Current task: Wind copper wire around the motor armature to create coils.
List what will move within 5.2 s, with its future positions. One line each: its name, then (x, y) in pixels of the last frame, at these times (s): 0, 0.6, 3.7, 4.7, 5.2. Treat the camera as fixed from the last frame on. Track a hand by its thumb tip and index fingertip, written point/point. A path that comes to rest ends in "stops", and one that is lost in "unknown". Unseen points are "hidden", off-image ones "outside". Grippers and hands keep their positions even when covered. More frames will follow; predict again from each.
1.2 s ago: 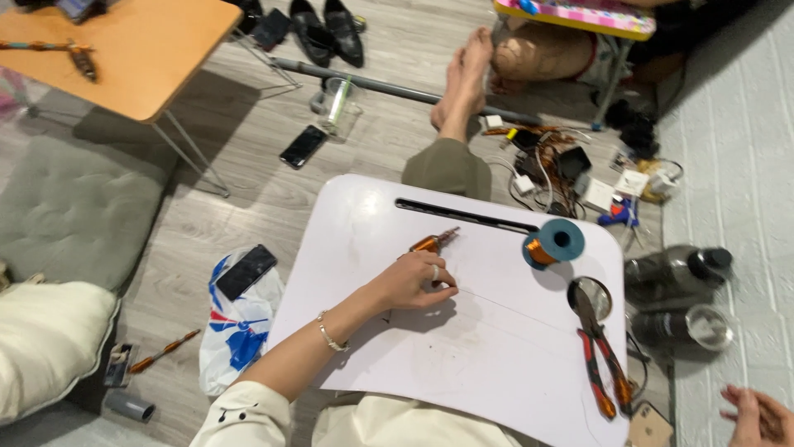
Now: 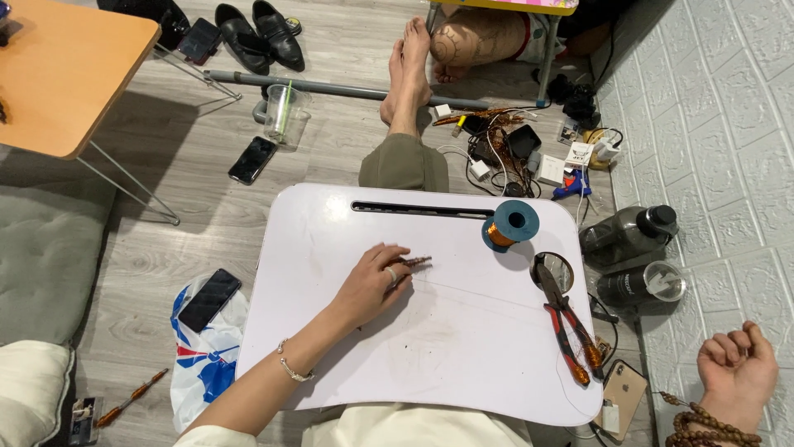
thin copper wire strand: (509, 302) (528, 339) hidden (477, 295) (477, 293)
left hand: (408, 279)/(407, 274) (411, 280)/(414, 278) (393, 286)/(396, 266) (413, 283)/(411, 276) (428, 306)/(425, 300)
right hand: (751, 326)/(751, 330) (767, 335)/(769, 341) (713, 337)/(703, 318) (437, 303)/(430, 300) (429, 305)/(425, 303)

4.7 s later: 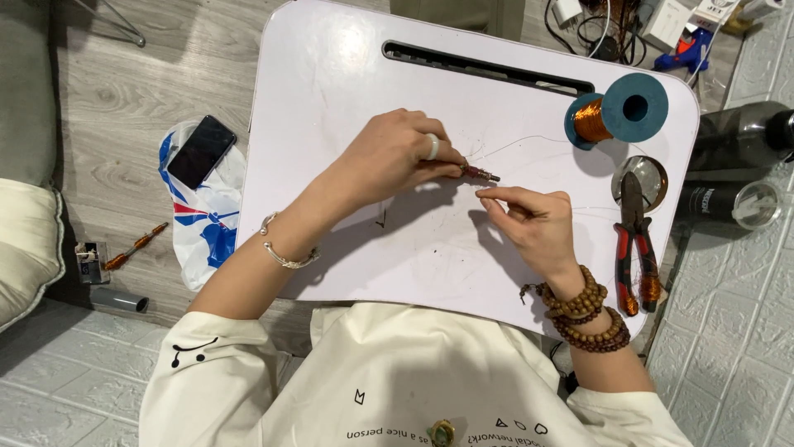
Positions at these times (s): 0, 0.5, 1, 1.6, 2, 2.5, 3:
thin copper wire strand: (546, 202) (553, 206) (553, 212) (567, 202) (569, 204) (571, 199) (574, 195)
left hand: (462, 175)/(460, 164) (480, 212)/(478, 203) (455, 199)/(449, 194) (437, 176)/(441, 147) (443, 185)/(448, 154) stops
right hand: (486, 203)/(479, 199) (480, 208)/(475, 205) (476, 210)/(471, 209) (489, 190)/(481, 188) stops

